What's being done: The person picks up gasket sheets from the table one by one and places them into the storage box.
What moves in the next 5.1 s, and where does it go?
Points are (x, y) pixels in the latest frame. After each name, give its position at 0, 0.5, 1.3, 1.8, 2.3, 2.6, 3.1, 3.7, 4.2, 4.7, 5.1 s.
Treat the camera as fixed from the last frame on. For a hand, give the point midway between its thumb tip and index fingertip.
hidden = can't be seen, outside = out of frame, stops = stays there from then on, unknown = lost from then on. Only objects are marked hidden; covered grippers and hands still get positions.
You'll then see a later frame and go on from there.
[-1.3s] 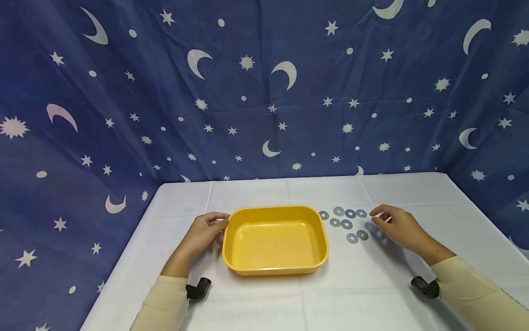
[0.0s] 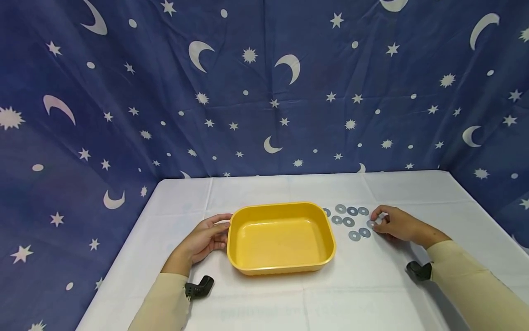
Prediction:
silver metal washer: (372, 224) (371, 224) (373, 225) (372, 225) (360, 223) (349, 223) (336, 224) (314, 228) (300, 234) (289, 244) (288, 249)
right hand: (370, 225) (372, 227) (372, 226) (371, 223) (358, 221) (349, 221) (335, 222) (316, 227) (301, 233) (289, 242) (286, 247)

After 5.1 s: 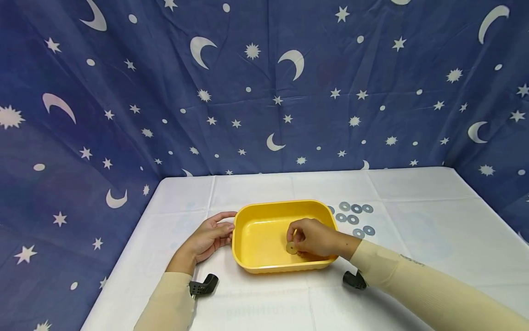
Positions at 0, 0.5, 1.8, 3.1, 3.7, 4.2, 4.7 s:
right hand: (290, 246) (292, 244) (296, 238) (350, 217) (362, 219) (366, 224) (366, 228)

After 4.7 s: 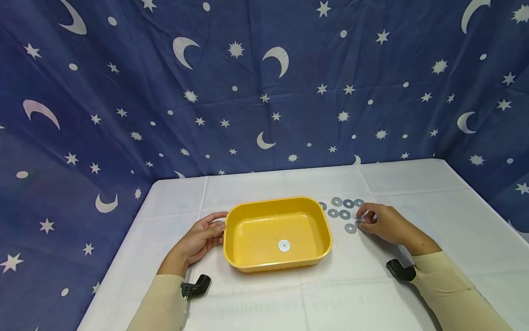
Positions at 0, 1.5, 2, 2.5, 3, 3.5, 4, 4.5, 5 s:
silver metal washer: (360, 224) (360, 224) (360, 224) (360, 224) (357, 222) (352, 218) (336, 224) (321, 226) (304, 230)
right hand: (357, 223) (359, 227) (358, 226) (356, 226) (355, 223) (351, 220) (336, 226) (321, 228) (304, 231)

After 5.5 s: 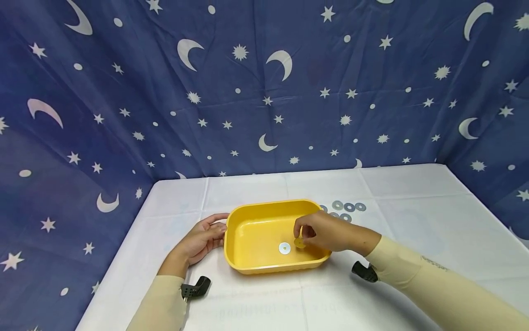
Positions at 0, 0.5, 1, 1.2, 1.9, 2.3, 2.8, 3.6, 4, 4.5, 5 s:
right hand: (300, 242) (298, 244) (298, 244) (297, 245) (298, 244) (295, 238) (305, 228) (328, 212) (339, 216) (344, 225) (346, 230)

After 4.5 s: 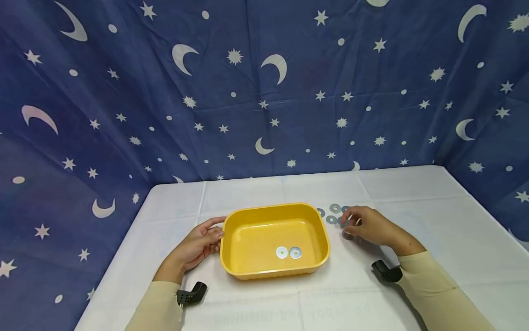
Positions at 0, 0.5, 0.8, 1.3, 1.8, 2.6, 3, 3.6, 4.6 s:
silver metal washer: (348, 234) (347, 234) (347, 234) (346, 235) (347, 235) (347, 234) (346, 232) (340, 225) (306, 218)
right hand: (341, 228) (343, 233) (344, 234) (345, 236) (345, 236) (345, 235) (343, 232) (340, 226) (305, 219)

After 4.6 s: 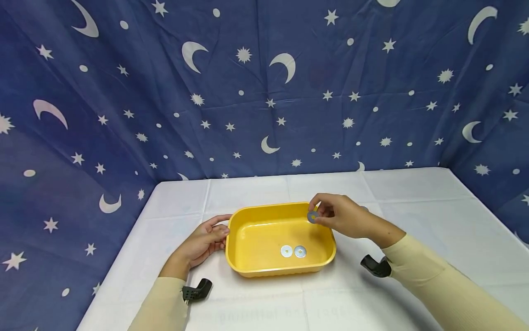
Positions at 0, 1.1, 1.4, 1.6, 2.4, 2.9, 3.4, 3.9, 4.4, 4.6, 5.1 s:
silver metal washer: (313, 217) (292, 232) (290, 235) stops
right hand: (312, 218) (290, 232) (289, 235) (289, 237) (289, 240) (287, 237) (300, 225) (320, 214) (337, 207) (339, 208) (343, 213)

